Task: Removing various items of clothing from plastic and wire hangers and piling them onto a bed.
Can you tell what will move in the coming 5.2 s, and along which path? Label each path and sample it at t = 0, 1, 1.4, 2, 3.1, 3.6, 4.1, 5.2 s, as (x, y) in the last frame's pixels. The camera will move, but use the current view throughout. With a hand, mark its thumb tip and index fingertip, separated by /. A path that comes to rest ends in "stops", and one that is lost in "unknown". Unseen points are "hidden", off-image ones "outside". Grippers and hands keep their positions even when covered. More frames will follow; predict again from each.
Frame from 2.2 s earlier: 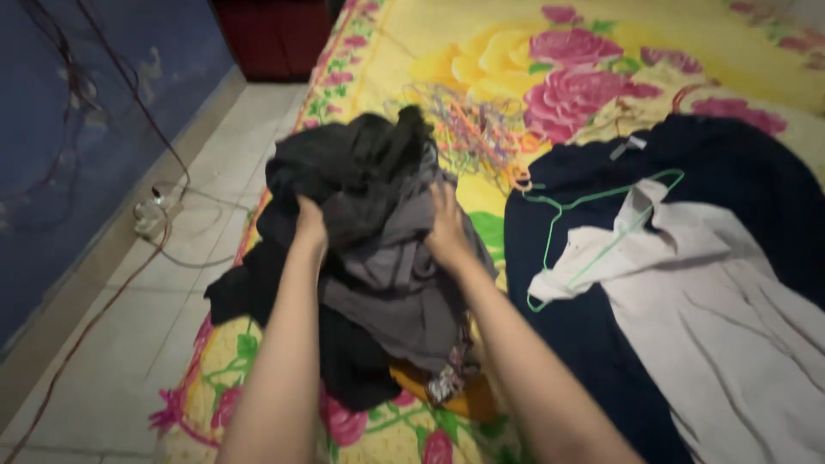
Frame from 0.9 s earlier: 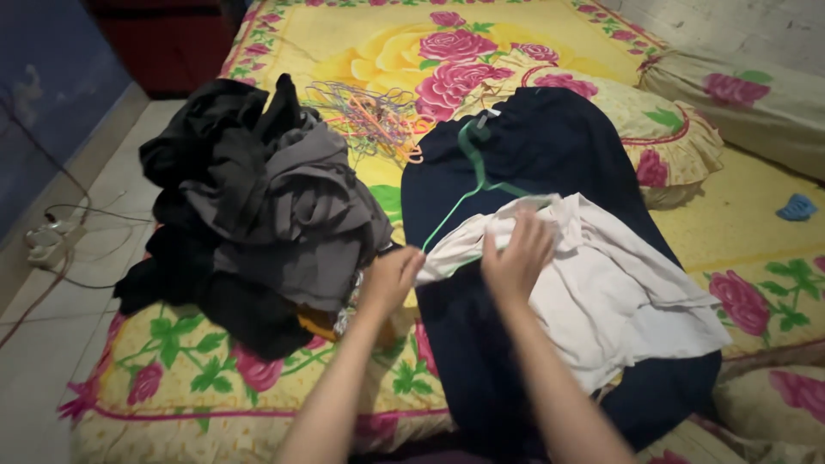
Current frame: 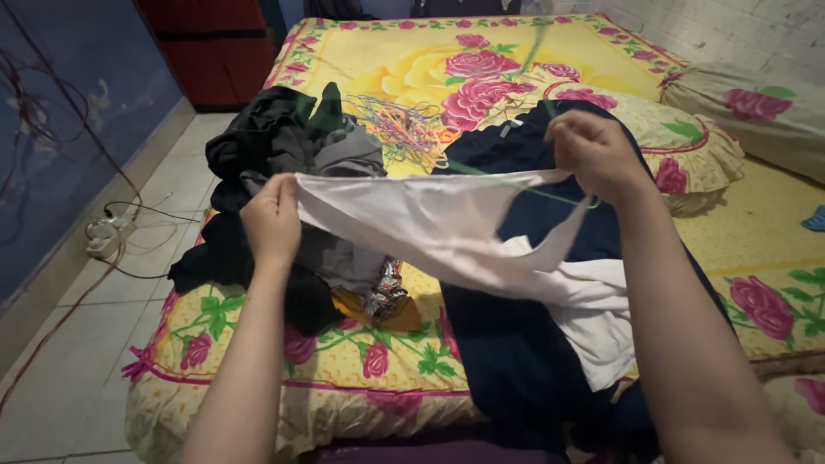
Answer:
white shirt: (483, 245) (514, 286) (512, 288) (512, 288) (532, 291) (487, 272) (320, 76) (302, 111)
green hanger: (531, 161) (387, 114) (365, 134) (418, 104) hidden hidden hidden hidden
navy blue pants: (567, 226) (567, 226) (567, 226) (567, 226) (567, 226) (567, 226) (567, 226) (590, 235)
left hand: (289, 175)/(293, 176) (354, 129)/(359, 112) (328, 111)/(337, 106) (359, 138)/(339, 133) (352, 165)/(334, 147) (475, 270)/(428, 200) (266, 9)/outside (346, 173)/(344, 135)
right hand: (555, 129)/(548, 140) (467, 161)/(457, 170) (439, 224)/(424, 219) (465, 134)/(456, 132) (472, 306)/(474, 275) (452, 217)/(449, 210) (380, 136)/(379, 104) (501, 242)/(504, 240)

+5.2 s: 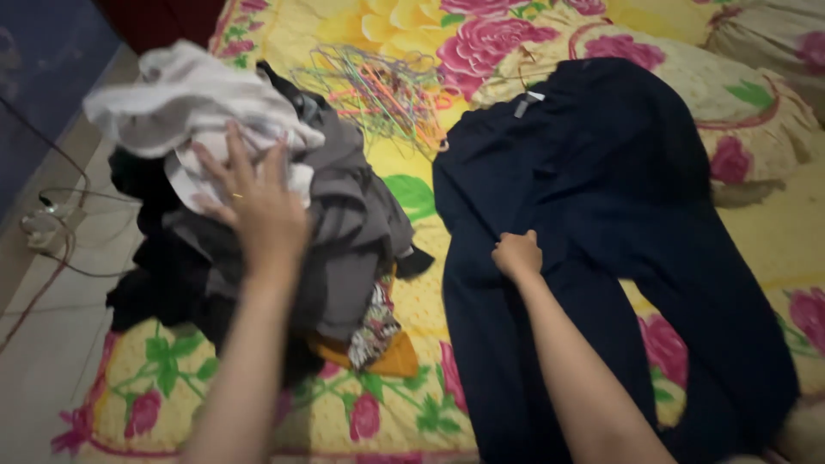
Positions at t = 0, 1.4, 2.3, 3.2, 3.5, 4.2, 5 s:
white shirt: (213, 122) (224, 137) stops
navy blue pants: (599, 232) (616, 296) (599, 277) (582, 258) (603, 277) (587, 349) (591, 336)
silver wire hanger: (526, 75) hidden hidden hidden hidden (588, 340) (612, 400)
left hand: (293, 197)/(285, 146) (463, 292)/(464, 274) (478, 263)/(452, 232) (445, 237)/(405, 224) (458, 216)/(458, 181) (460, 362)/(492, 337) (569, 324)/(558, 277)
right hand: (497, 246)/(501, 241) (451, 193)/(478, 175) (463, 163)/(475, 139) (430, 175)/(447, 136) (490, 170)/(504, 141) (685, 335)/(678, 294) (576, 276)/(579, 274)

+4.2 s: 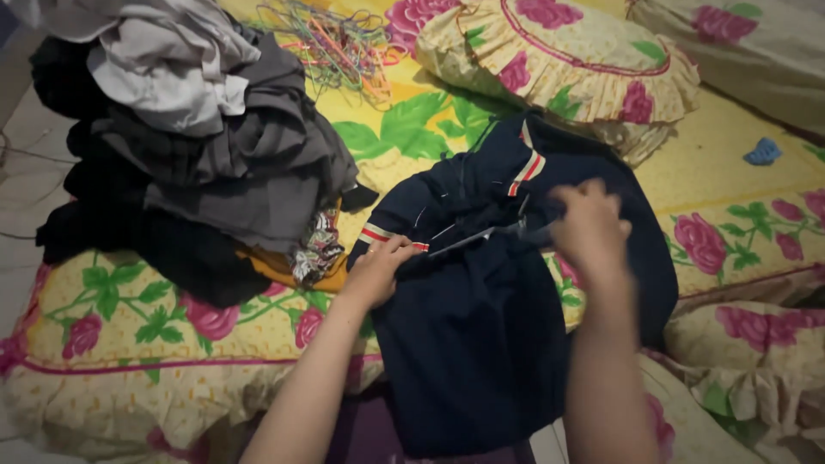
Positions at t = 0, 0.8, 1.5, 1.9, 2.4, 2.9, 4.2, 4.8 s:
silver wire hanger: (483, 235) (499, 277) (499, 277) (499, 277) (471, 272) (451, 229) (450, 24) (354, 48)
left hand: (389, 274)/(416, 250) (474, 229)/(461, 187) (442, 214)/(452, 201) (413, 227)/(429, 194) (360, 247)/(360, 215) (398, 247)/(379, 179) (202, 0)/outside (246, 57)/(227, 36)
right hand: (559, 228)/(555, 198) (483, 195)/(485, 193) (489, 193)/(511, 207) (552, 165)/(554, 164) (485, 284)/(470, 279) (490, 249)/(474, 249) (480, 112)/(456, 123) (376, 65)/(392, 76)

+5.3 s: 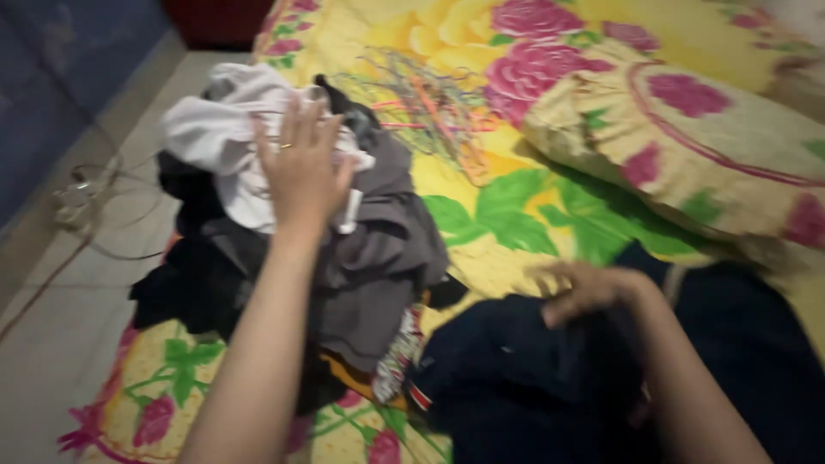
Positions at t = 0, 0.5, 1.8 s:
navy blue pants: (599, 380) (594, 385) (285, 96)
left hand: (352, 161)/(339, 122) outside/(493, 342) (257, 113)/(250, 35)
right hand: (549, 321)/(529, 269) (611, 330)/(604, 306) (397, 44)/(409, 14)

